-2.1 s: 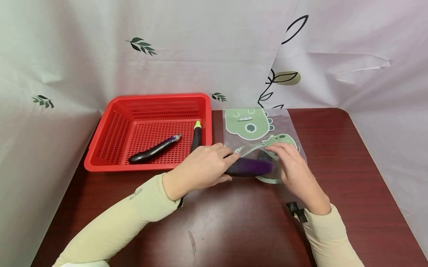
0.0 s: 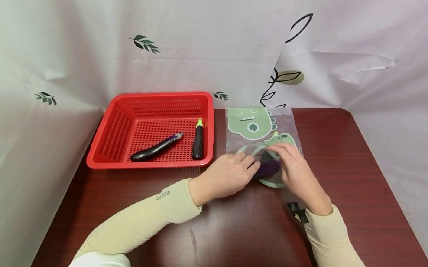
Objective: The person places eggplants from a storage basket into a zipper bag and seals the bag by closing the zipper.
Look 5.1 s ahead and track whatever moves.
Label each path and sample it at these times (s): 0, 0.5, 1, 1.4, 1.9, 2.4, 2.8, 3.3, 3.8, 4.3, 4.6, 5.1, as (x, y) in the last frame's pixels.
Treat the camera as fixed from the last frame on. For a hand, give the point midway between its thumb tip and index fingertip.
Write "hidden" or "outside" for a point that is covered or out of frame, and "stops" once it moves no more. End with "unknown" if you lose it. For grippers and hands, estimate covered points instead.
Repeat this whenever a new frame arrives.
thick purple eggplant: (261, 170) (267, 169) (269, 167) (271, 166) (273, 167) (274, 165) (274, 165) (275, 166) (276, 166) stops
left hand: (251, 166) (255, 168) (258, 167) (259, 167) (262, 170) (263, 166) (261, 162) (262, 160) (261, 166) (263, 171) (257, 174) (241, 168)

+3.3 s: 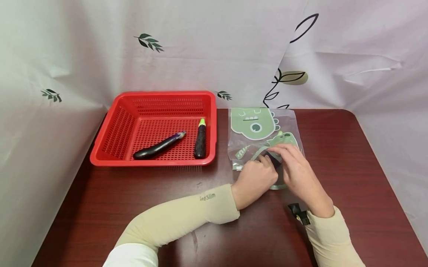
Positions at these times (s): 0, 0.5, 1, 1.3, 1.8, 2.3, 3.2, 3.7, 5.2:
left hand: (265, 160) (263, 166) (265, 172) (259, 174) (243, 168) (216, 150) (174, 127) (159, 129) (145, 154)

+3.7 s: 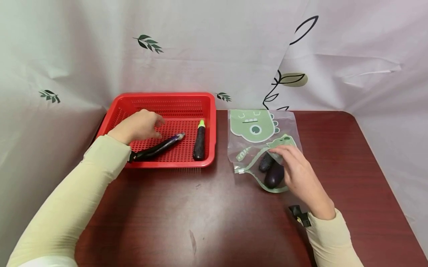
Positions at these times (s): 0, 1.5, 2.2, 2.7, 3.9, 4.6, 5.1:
slender dark curved eggplant: (159, 149) (158, 148) (158, 145) (159, 137) (160, 130) (164, 129) (174, 133)
left hand: (158, 131) (144, 155) (143, 150) (144, 142) (145, 138) (149, 138) (157, 142)

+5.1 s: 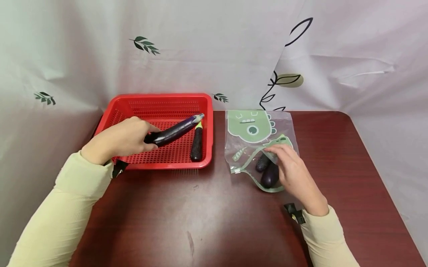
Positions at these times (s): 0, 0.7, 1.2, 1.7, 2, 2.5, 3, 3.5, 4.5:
slender dark curved eggplant: (171, 134) (187, 141) (197, 149) (206, 156) (212, 160) (222, 169) (231, 176) (237, 179) (245, 173)
left hand: (154, 143) (171, 150) (181, 159) (190, 165) (196, 170) (205, 181) (213, 189) (215, 195) (230, 192)

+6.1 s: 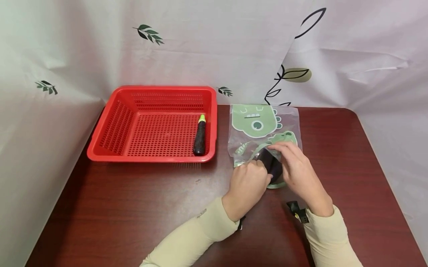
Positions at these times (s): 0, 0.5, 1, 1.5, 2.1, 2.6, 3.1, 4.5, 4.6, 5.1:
left hand: (262, 173) (261, 163) (265, 161) (267, 157) (267, 160) (267, 163) (254, 160) (200, 130) (198, 131) (193, 128)

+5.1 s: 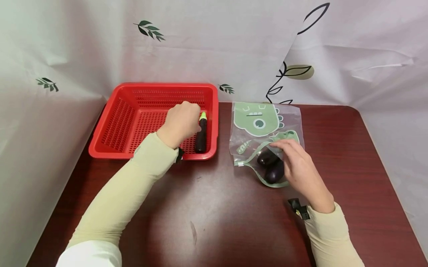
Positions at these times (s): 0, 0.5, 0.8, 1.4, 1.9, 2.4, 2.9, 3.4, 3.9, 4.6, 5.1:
black eggplant with bright green stem: (202, 133) (202, 133) (202, 133) (203, 133) (201, 127) (199, 123) (196, 119) (192, 115) (193, 112) (198, 118) (209, 131)
left hand: (193, 126) (195, 129) (195, 135) (197, 147) (193, 144) (188, 139) (185, 135) (181, 134) (179, 135) (189, 142) (201, 153)

